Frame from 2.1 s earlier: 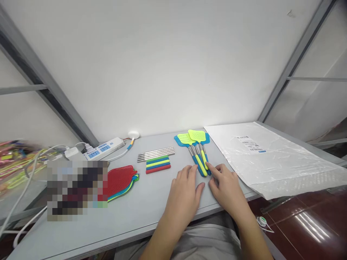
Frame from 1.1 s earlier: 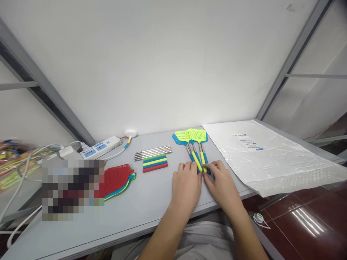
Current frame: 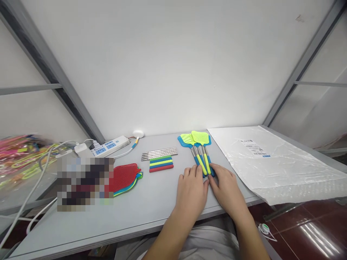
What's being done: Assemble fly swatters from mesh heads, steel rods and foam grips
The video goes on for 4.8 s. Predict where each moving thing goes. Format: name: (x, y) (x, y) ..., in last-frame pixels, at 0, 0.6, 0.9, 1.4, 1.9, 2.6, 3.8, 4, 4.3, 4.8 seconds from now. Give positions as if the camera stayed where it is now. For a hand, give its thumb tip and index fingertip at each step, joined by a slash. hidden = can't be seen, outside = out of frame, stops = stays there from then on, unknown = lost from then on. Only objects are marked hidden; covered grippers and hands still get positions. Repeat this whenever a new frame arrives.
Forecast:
red foam grip: (162, 169) (162, 169) (162, 169) (162, 169) (162, 169) (158, 170) (165, 180) (167, 183) (167, 183) (162, 182)
telescopic steel rod: hidden hidden hidden hidden hidden hidden hidden hidden (158, 141) (188, 142)
left hand: (206, 180)/(203, 168) (206, 148)/(201, 143) (205, 146)/(201, 142) (204, 146)/(201, 142) (205, 149)/(201, 145) (183, 169)/(179, 178) (165, 188)/(164, 182) (163, 190)/(165, 183) (162, 190)/(166, 185) (158, 183)/(153, 172)
right hand: (212, 176)/(209, 165) (214, 175)/(209, 165) (214, 174)/(209, 164) (211, 175)/(209, 164) (211, 175)/(208, 165) (211, 176)/(208, 167) (157, 155)/(157, 151) unknown

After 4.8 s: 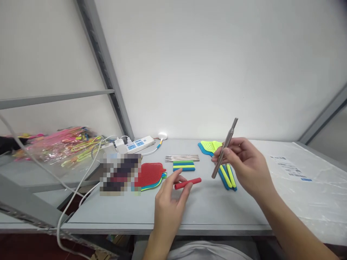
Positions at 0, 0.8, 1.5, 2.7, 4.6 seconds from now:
red foam grip: (188, 183) (194, 192) (194, 192) (191, 190) (187, 195)
telescopic steel rod: (225, 148) (230, 158) (221, 159) (195, 176) (184, 177)
left hand: (187, 184)/(183, 171) (202, 188)/(200, 198) (203, 187)/(198, 199) (199, 184)/(196, 196) (185, 179)/(190, 187)
right hand: (226, 148)/(225, 146) (228, 161)/(228, 159) (217, 163)/(219, 161) (191, 151)/(190, 159) (180, 156)/(180, 162)

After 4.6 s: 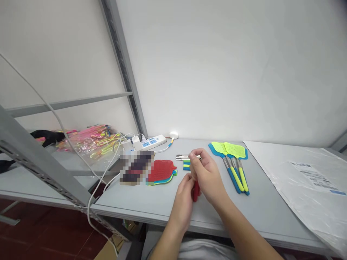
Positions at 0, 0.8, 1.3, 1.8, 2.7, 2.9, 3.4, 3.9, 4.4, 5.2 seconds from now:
red foam grip: (196, 191) (149, 192) (128, 188) (141, 183) (188, 198) (189, 197) (189, 199) (190, 202) (196, 213) (209, 222)
telescopic steel rod: (195, 172) (150, 164) (129, 165) (143, 163) (208, 184) (209, 185) (212, 187) (214, 195) (221, 203) (231, 208)
red mesh swatter head: (161, 170) (161, 170) (159, 172) (166, 180) (248, 181) (250, 181) (251, 181) (254, 184) (265, 187) (275, 190)
left hand: (195, 175)/(199, 183) (150, 181)/(160, 184) (133, 178)/(140, 177) (146, 175)/(152, 175) (200, 196)/(204, 188) (200, 198)/(204, 187) (202, 199)/(205, 188) (203, 203)/(209, 193) (209, 214)/(216, 202) (221, 221)/(227, 208)
right hand: (191, 153)/(190, 158) (171, 162)/(172, 150) (155, 191)/(161, 172) (171, 185)/(165, 179) (249, 184)/(243, 190) (253, 183)/(245, 189) (253, 184)/(245, 190) (253, 188)/(248, 194) (247, 191)/(248, 213) (246, 198)/(246, 216)

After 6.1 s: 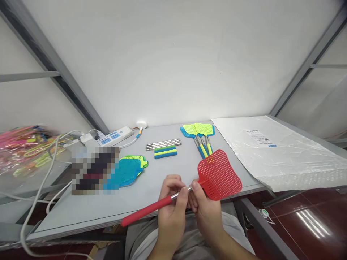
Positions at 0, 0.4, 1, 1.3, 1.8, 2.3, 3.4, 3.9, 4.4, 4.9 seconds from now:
red foam grip: (147, 211) (140, 221) (89, 219) (103, 207) (72, 222) (117, 206) (87, 199) (79, 200) (70, 205) (60, 210)
telescopic steel rod: (183, 192) (177, 199) (182, 190) (190, 193) (196, 184) (216, 181) (203, 176) (189, 177) (189, 182) (184, 182)
red mesh swatter head: (219, 176) (219, 179) (254, 169) (268, 182) (288, 160) (290, 164) (309, 158) (295, 153) (293, 148) (326, 150)
left hand: (186, 187)/(185, 189) (183, 194)/(185, 213) (143, 194)/(146, 215) (162, 186)/(168, 207) (126, 187)/(132, 213) (162, 182)/(165, 204) (127, 178)/(141, 196) (112, 180)/(134, 196) (166, 176)/(168, 197) (142, 176)/(140, 198)
right hand: (192, 182)/(194, 198) (192, 186)/(200, 212) (217, 174)/(214, 176) (204, 189)/(196, 193) (250, 162)/(238, 168) (197, 180)/(190, 185) (206, 169)/(198, 173) (208, 167)/(201, 173) (201, 169)/(195, 178) (222, 167)/(213, 174)

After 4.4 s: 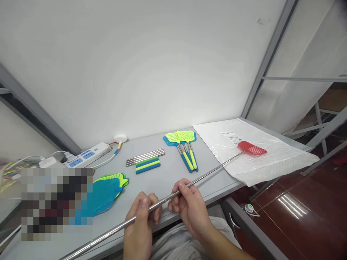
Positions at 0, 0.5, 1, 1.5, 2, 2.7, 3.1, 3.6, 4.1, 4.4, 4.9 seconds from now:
red foam grip: outside outside outside outside outside (75, 259) (99, 251) (118, 222) (140, 222) (130, 223) (73, 239)
telescopic steel rod: (171, 196) (165, 197) (149, 204) (166, 200) (192, 191) (205, 186) (207, 185) (215, 180) (209, 184) (210, 189) (177, 190)
red mesh swatter head: (252, 149) (271, 149) (266, 151) (263, 153) (257, 153) (250, 151) (247, 153) (258, 151) (250, 165) (257, 170) (238, 165)
left hand: (146, 194)/(149, 217) (119, 200)/(116, 227) (49, 223)/(68, 247) (23, 250)/(79, 253) (71, 232)/(106, 241) (125, 212)/(154, 203) (144, 208)/(168, 196) (86, 225)/(105, 225) (109, 229)/(130, 230) (94, 227)/(113, 231) (33, 248)/(37, 253)
right hand: (182, 180)/(177, 190) (201, 174)/(193, 183) (219, 167)/(214, 170) (233, 161)/(233, 164) (230, 163)/(228, 169) (207, 179)/(203, 189) (204, 181)/(199, 191) (211, 175)/(207, 183) (190, 190)/(184, 200) (189, 191)/(181, 189) (210, 171)/(208, 172)

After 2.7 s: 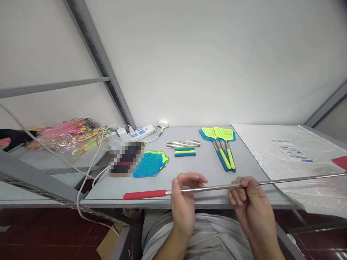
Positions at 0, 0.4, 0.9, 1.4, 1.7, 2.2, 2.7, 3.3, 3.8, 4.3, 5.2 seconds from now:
red foam grip: (145, 194) (158, 197) (169, 184) (187, 190) (177, 188) (139, 182) (145, 184) (174, 186) (145, 183) (169, 184) (229, 213)
telescopic steel rod: (252, 184) (254, 184) (269, 181) (261, 184) (261, 189) (218, 178) (228, 184) (237, 193) (201, 178) (200, 182) (231, 182)
red mesh swatter head: (342, 162) (333, 164) outside (342, 179) outside (313, 175) (331, 187) (315, 203) (270, 175) (243, 181) (234, 145)
left hand: (173, 179)/(197, 181) (189, 181)/(209, 180) (149, 177)/(160, 181) (165, 185)/(180, 192) (155, 180)/(166, 188) (120, 178)/(124, 181) (128, 175)/(133, 185) (157, 178)/(164, 186) (128, 179)/(129, 185) (144, 178)/(155, 184) (231, 212)/(228, 214)
right hand: (252, 179)/(245, 187) (247, 180)/(241, 188) (258, 177)/(251, 182) (232, 183)/(224, 189) (230, 184)/(219, 179) (257, 173)/(252, 173) (237, 184)/(238, 182) (217, 194)/(218, 192) (253, 176)/(243, 177) (238, 178)/(238, 193) (236, 176)/(231, 170)

